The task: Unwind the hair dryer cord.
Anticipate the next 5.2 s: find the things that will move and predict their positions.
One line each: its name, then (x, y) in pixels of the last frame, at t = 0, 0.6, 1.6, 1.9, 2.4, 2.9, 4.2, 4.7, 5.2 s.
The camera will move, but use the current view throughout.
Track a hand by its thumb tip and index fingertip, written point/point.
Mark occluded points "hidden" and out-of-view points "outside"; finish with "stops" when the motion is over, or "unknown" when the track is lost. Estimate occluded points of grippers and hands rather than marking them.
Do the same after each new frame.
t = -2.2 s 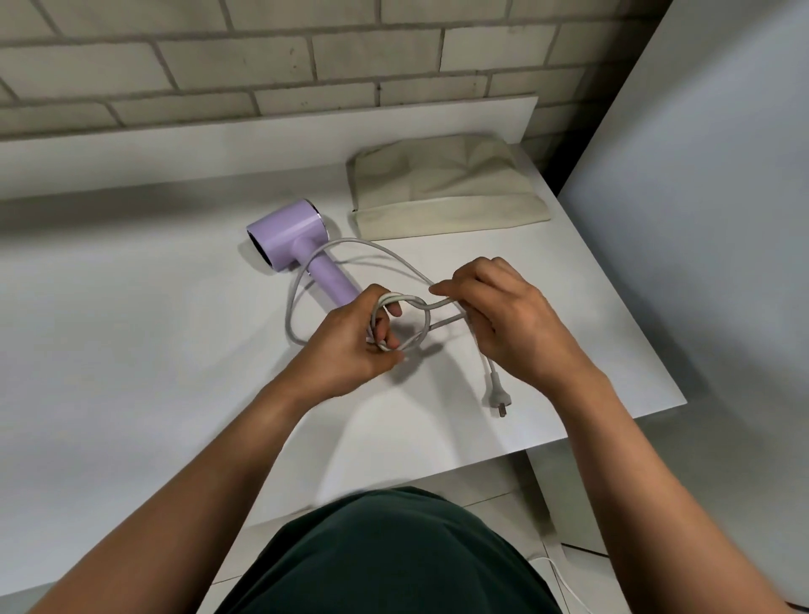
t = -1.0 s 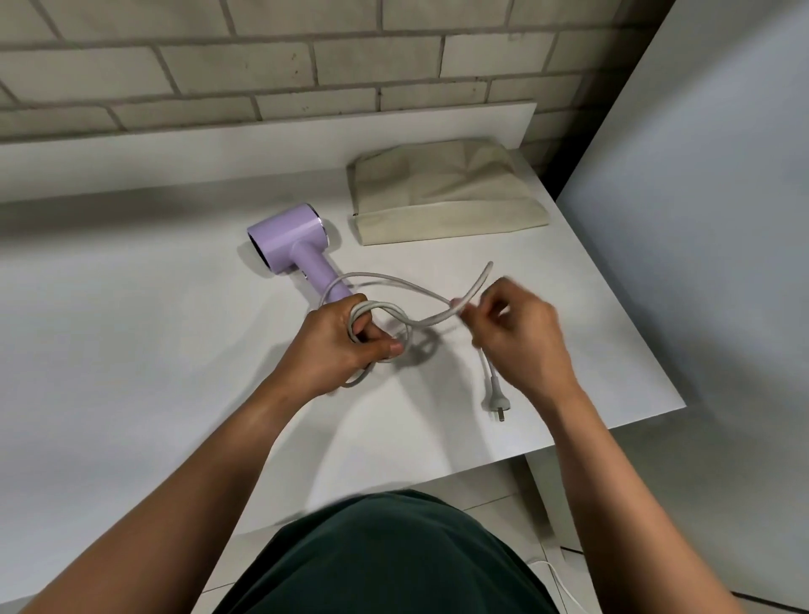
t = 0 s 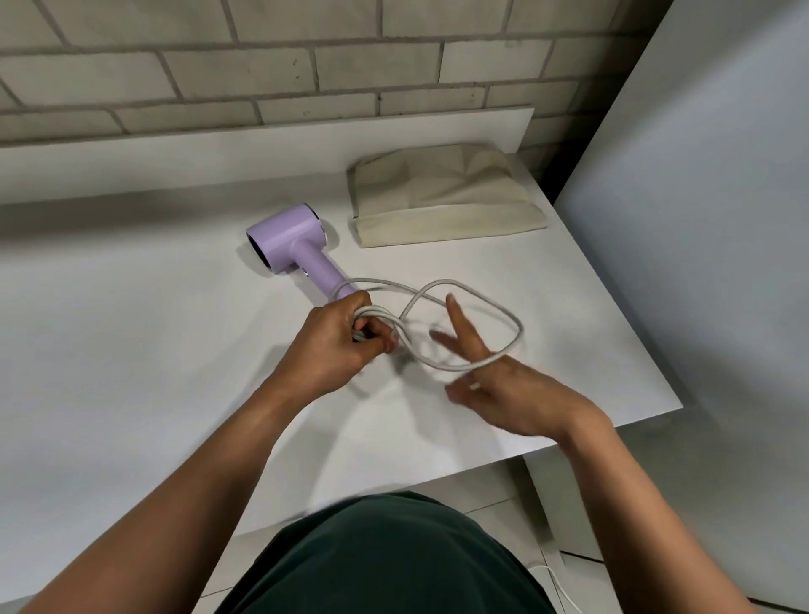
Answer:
grey hair dryer cord with plug: (404, 327) (401, 351) (385, 346) (380, 354) (375, 351) (383, 357) (376, 363) (371, 358) (365, 353)
left hand: (387, 344)/(372, 337) (389, 355)/(380, 354) (350, 325)/(354, 324) (365, 327)/(361, 327) (366, 344)/(357, 331) (368, 335)/(362, 333) (363, 337)/(349, 327) (339, 329)/(347, 320) (336, 323)/(342, 315)
right hand: (454, 393)/(442, 304) (411, 345)/(397, 343) (517, 271)/(516, 244) (393, 332)/(378, 318) (465, 209)/(458, 206) (411, 317)/(383, 267) (399, 322)/(392, 321) (384, 318)/(377, 321) (386, 297)/(378, 302)

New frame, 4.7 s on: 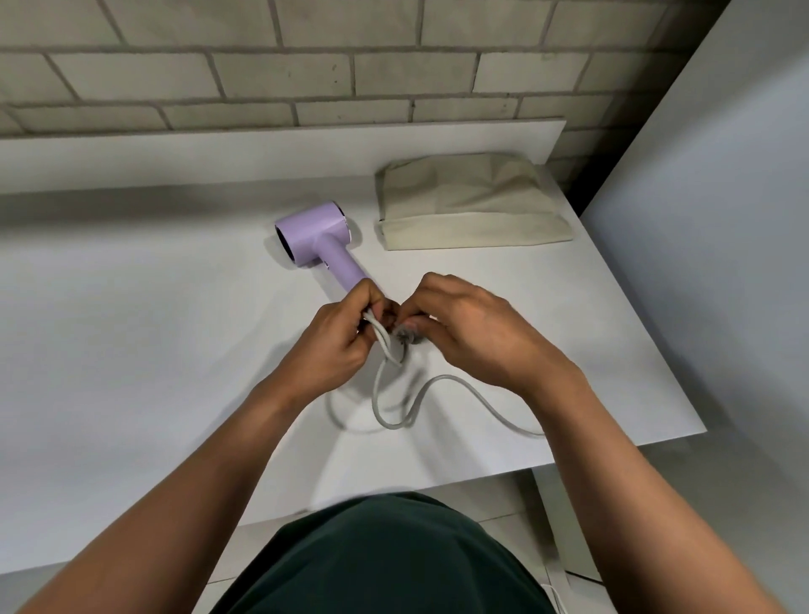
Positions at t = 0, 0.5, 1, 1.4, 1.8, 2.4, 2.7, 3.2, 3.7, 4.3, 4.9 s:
grey hair dryer cord with plug: (393, 358) (388, 352) (423, 378) (433, 376) (445, 374) (422, 387) (419, 389) (421, 385) (426, 374) (403, 389) (392, 346)
left hand: (363, 328)/(371, 319) (360, 322)/(367, 314) (379, 320)/(378, 312) (368, 317)/(376, 321) (378, 313)/(383, 299) (367, 290)/(372, 295) (372, 292)/(374, 295) (383, 294)/(384, 295) (379, 285)/(374, 294) (390, 282)/(347, 285) (353, 344)/(351, 340)
right hand: (409, 319)/(401, 322) (413, 298)/(404, 303) (497, 255)/(490, 259) (585, 251)/(571, 258) (555, 256)/(545, 262) (537, 282)/(530, 259) (511, 269)/(495, 249) (514, 324)/(511, 299) (555, 324)/(532, 301) (374, 312)/(353, 275) (393, 298)/(386, 287)

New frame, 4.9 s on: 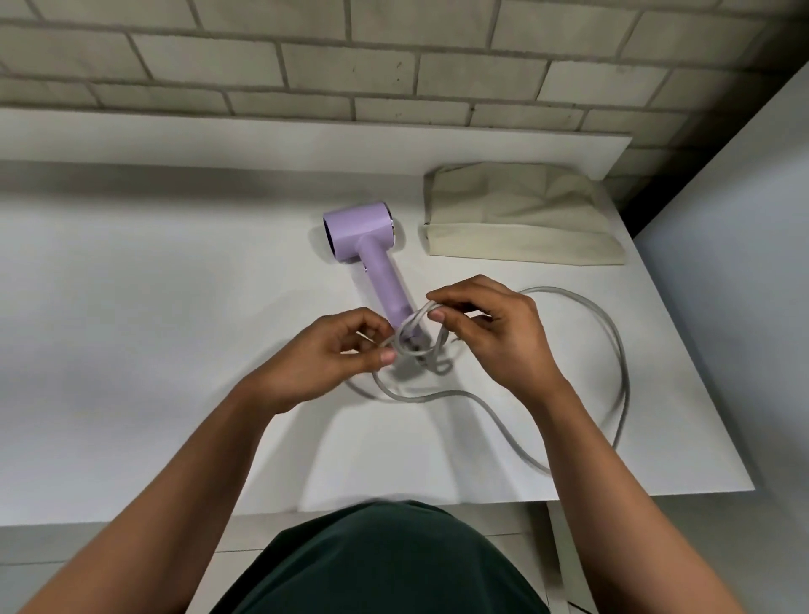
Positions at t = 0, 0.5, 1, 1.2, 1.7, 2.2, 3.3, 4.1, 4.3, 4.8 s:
grey hair dryer cord with plug: (432, 358) (435, 359) (425, 369) (426, 361) (430, 358) (429, 362) (426, 353) (441, 328) (447, 331) (444, 334)
left hand: (393, 350)/(390, 346) (397, 337)/(405, 330) (406, 333)/(416, 330) (405, 333)/(412, 331) (406, 314)/(417, 322) (417, 310)/(436, 316) (426, 322)/(434, 325) (424, 321)/(437, 320) (429, 324)/(444, 323) (426, 347)/(433, 333)
right hand: (439, 309)/(433, 297) (449, 313)/(449, 305) (439, 338)/(425, 313) (458, 329)/(447, 315) (501, 306)/(489, 294) (446, 316)/(446, 314) (447, 337)/(437, 325) (588, 300)/(572, 267) (489, 326)/(465, 295) (525, 234)/(529, 233)

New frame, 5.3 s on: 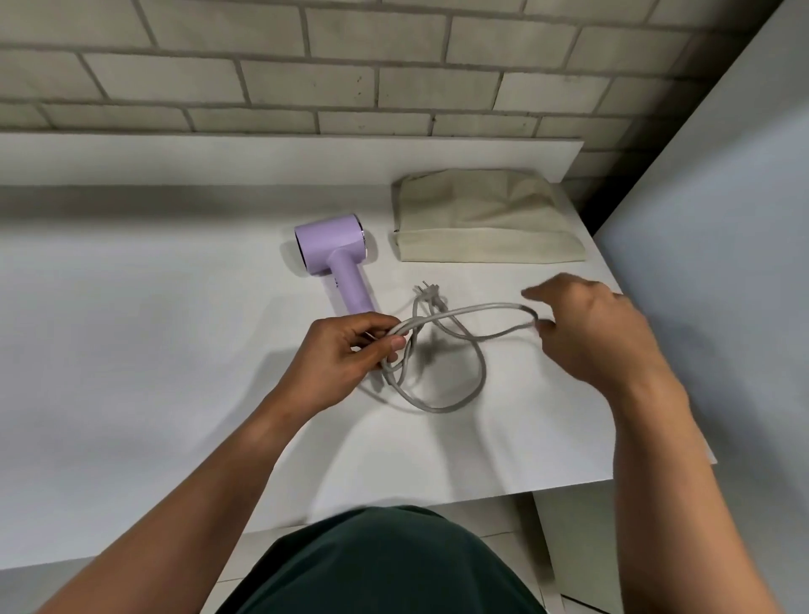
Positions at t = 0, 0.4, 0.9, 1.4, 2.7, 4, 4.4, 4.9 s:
grey hair dryer cord with plug: (417, 329) (406, 344) (422, 325) (430, 321) (430, 319) (450, 328) (449, 334) (443, 332)
left hand: (399, 338)/(408, 333) (400, 343)/(411, 332) (406, 342)/(411, 328) (406, 340)/(410, 325) (408, 343)/(411, 345) (384, 339)/(396, 339) (375, 329)/(390, 343) (386, 344)/(395, 339)
right hand: (547, 321)/(519, 293) (424, 325)/(426, 329) (542, 208)/(536, 209) (490, 314)/(452, 286) (486, 323)/(481, 271) (577, 249)/(570, 245) (516, 323)/(507, 322) (469, 314)/(458, 302)

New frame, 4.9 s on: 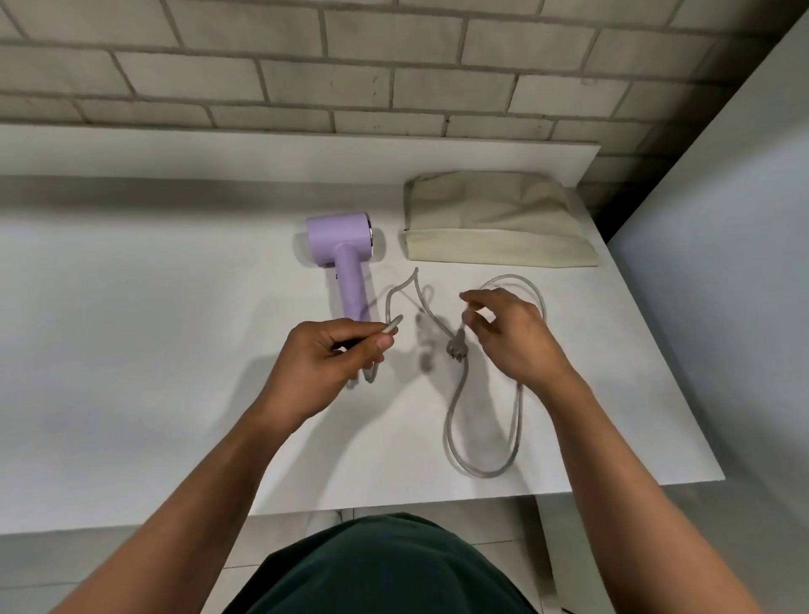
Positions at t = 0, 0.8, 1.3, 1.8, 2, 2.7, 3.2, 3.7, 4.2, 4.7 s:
grey hair dryer cord with plug: (442, 329) (441, 348) (435, 356) (430, 348) (424, 349) (433, 353) (434, 355) (438, 353) (453, 379) (441, 383)
left hand: (384, 337)/(393, 332) (413, 363)/(426, 352) (406, 364)/(412, 363) (407, 354)/(402, 350) (397, 341)/(398, 347) (385, 322)/(409, 296) (383, 262)/(390, 275) (336, 268)/(369, 265) (417, 287)/(430, 272) (421, 314)/(446, 292)
right hand: (471, 313)/(461, 300) (428, 353)/(421, 343) (444, 353)/(439, 342) (436, 354)/(419, 325) (428, 358)/(430, 349) (437, 343)/(445, 339) (435, 343)/(452, 328) (455, 317)/(459, 317) (454, 321)/(465, 315) (441, 330)/(445, 330)

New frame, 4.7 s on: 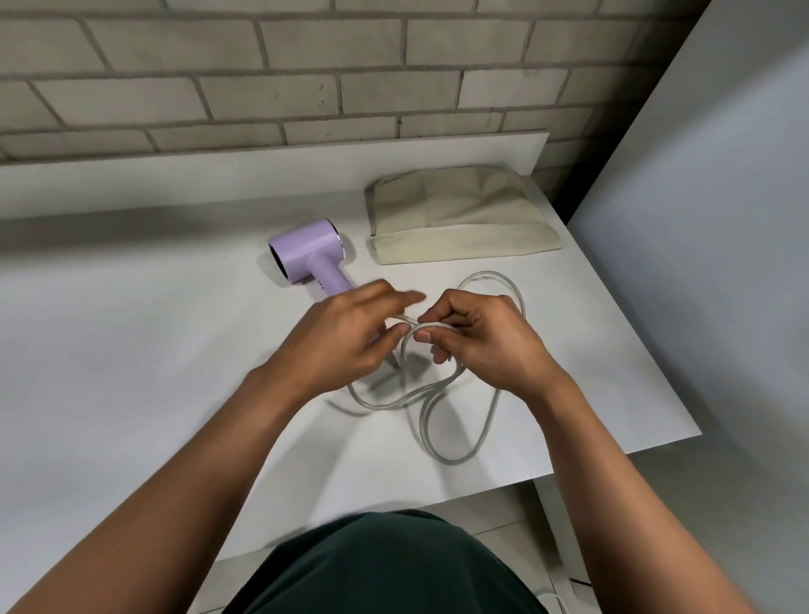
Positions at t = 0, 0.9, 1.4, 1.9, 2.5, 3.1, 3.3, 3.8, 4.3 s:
grey hair dryer cord with plug: (430, 386) (422, 385) (421, 387) (417, 371) (429, 339) (430, 337) (434, 347) (432, 349) (438, 358)
left hand: (400, 321)/(423, 296) (370, 257)/(373, 247) (413, 305)/(419, 302) (346, 271)/(358, 240) (324, 239)/(337, 247) (403, 278)/(403, 275) (342, 238)/(346, 240) (422, 302)/(422, 290) (400, 294)/(415, 261)
right hand: (422, 334)/(426, 334) (432, 309)/(424, 291) (415, 324)/(403, 322) (418, 330)/(419, 353) (452, 317)/(435, 322) (455, 319)/(442, 323) (469, 310)/(451, 304) (457, 309)/(452, 296) (453, 310)/(445, 301)

